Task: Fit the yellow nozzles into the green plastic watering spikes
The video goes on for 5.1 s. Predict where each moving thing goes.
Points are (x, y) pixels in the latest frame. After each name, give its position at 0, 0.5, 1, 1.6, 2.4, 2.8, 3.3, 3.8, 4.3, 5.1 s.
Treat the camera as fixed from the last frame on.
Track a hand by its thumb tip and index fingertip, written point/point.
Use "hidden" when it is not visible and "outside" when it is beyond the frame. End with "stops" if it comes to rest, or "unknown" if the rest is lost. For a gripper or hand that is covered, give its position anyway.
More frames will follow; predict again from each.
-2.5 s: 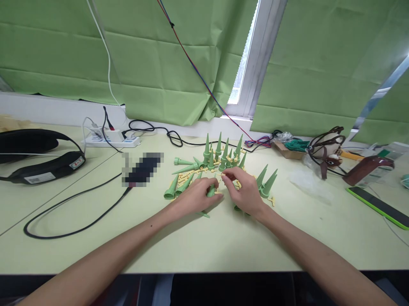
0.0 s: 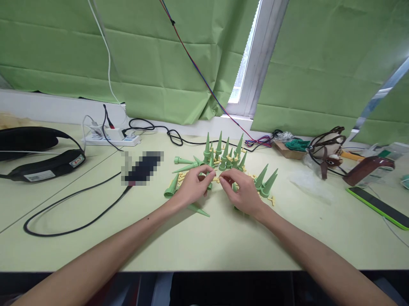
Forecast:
green plastic watering spike: (208, 186) (209, 185) (209, 186) (209, 185) (209, 174) stops

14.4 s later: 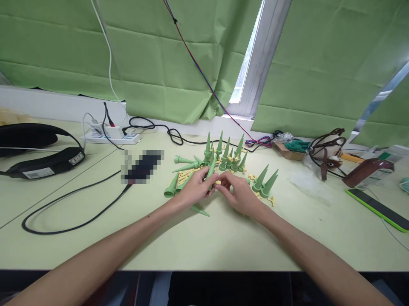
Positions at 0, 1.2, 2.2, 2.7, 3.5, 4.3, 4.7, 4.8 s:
right hand: (218, 186)/(216, 185) (218, 185)/(217, 188) (218, 186)/(218, 186) (219, 185)/(219, 191) stops

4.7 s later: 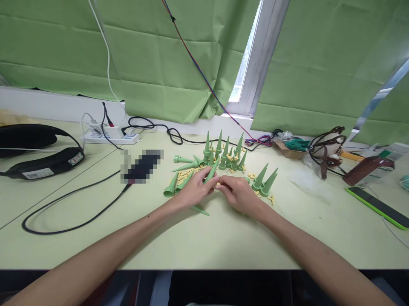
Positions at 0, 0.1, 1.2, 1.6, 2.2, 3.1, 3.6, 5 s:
green plastic watering spike: (212, 173) (212, 174) (211, 183) (213, 180) (215, 178) (219, 186) stops
small yellow nozzle: (218, 184) (218, 185) (215, 184) (214, 185) (216, 184) (222, 199) (226, 189) (226, 189)
left hand: (221, 176)/(215, 182) (221, 176)/(215, 183) (218, 167)/(220, 182) (217, 168)/(225, 182) unknown
right hand: (219, 185)/(220, 191) (218, 185)/(220, 191) (215, 189)/(218, 192) (213, 190)/(217, 193) (215, 189)/(219, 194) (226, 171)/(228, 179) (231, 169)/(231, 175) (230, 172)/(231, 176)

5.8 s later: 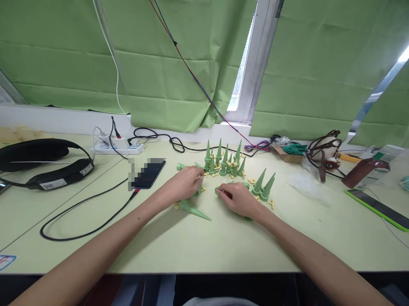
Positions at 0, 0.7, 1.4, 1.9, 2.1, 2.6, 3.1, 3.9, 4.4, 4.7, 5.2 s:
green plastic watering spike: (183, 167) (187, 168) (195, 166) (204, 173) (204, 173) (214, 179) (212, 176) (212, 182) (210, 182) (208, 181) (212, 186)
left hand: (200, 177)/(201, 181) (185, 172)/(187, 170) (190, 167)/(197, 168) (194, 172)/(204, 172) (196, 173)/(206, 174) (221, 169)/(223, 175) (221, 176)/(211, 189) (218, 188)/(218, 181) (215, 186)/(217, 178) (217, 180)/(215, 184) (221, 192)/(218, 189)
right hand: (220, 191)/(224, 200) (220, 191)/(223, 200) (220, 191)/(224, 200) (220, 192)/(224, 201) (220, 192)/(225, 201) (222, 189)/(226, 198) (229, 179)/(228, 186) (221, 194)/(219, 188) (222, 194)/(221, 193) (223, 192)/(218, 190) (224, 193)/(222, 193)

